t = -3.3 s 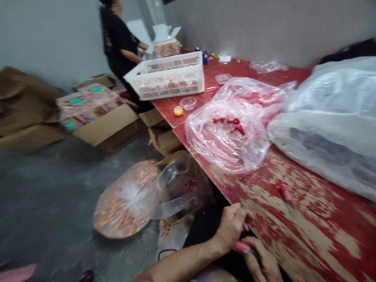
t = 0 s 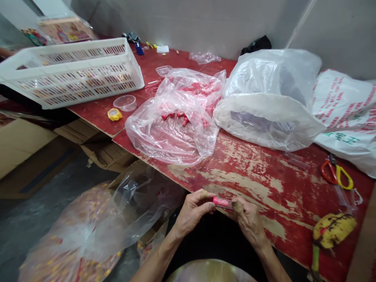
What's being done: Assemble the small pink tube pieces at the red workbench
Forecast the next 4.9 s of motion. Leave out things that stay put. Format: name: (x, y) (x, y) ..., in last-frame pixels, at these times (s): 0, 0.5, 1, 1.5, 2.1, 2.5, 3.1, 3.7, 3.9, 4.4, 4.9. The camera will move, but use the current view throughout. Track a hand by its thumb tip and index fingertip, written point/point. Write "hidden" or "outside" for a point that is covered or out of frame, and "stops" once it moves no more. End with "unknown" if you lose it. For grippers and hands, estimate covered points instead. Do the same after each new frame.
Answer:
left hand: (216, 203)/(218, 199) (215, 201)/(216, 198) (212, 199)/(213, 197) (212, 198)/(213, 196) (213, 199)/(213, 197) (212, 199)/(212, 198) (213, 200)/(213, 198) (213, 201)/(213, 198) (214, 202)/(215, 198) (213, 200)/(213, 195) (213, 202)/(213, 193)
right hand: (233, 202)/(228, 208) (229, 205)/(227, 199) (232, 203)/(228, 206) (230, 205)/(229, 201) (230, 205)/(227, 201) (230, 206)/(227, 204) (230, 204)/(228, 203) (232, 203)/(229, 207) (231, 205)/(228, 206) (230, 205)/(226, 199) (232, 204)/(227, 204)

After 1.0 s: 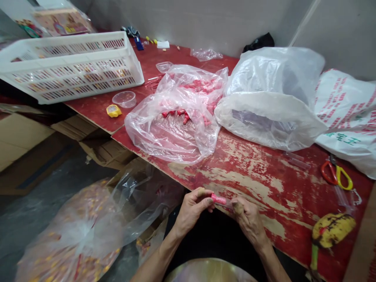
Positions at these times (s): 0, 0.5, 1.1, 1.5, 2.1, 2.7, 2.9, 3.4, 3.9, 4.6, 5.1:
right hand: (233, 203)/(229, 206) (231, 204)/(229, 200) (231, 204)/(228, 200) (231, 206)/(227, 203) (231, 203)/(229, 202) (233, 202)/(229, 207) (232, 204)/(229, 205) (231, 205)/(227, 198) (233, 204)/(228, 204) (233, 207)/(228, 199) (232, 204)/(229, 201)

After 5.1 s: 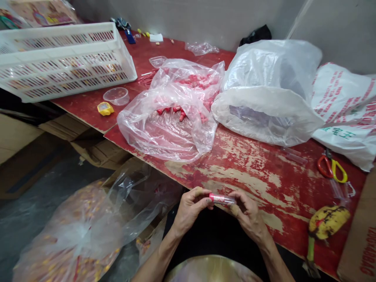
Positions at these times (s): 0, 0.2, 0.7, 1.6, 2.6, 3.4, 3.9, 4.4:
pink tube with clear cap: (222, 199) (221, 198) (219, 196) (223, 200) (221, 198) (207, 216) (206, 225) (218, 200)
left hand: (212, 199)/(212, 194) (212, 198)/(212, 196) (209, 196)/(210, 192) (213, 200)/(215, 196) (211, 198)/(211, 195) (197, 181)/(213, 188) (195, 180)/(215, 191) (192, 177)/(205, 178)
right hand: (230, 201)/(227, 198) (233, 197)/(229, 202) (229, 199)/(226, 196) (235, 193)/(230, 192) (230, 201)/(227, 197) (219, 214)/(215, 214) (210, 230)/(204, 224) (224, 206)/(219, 197)

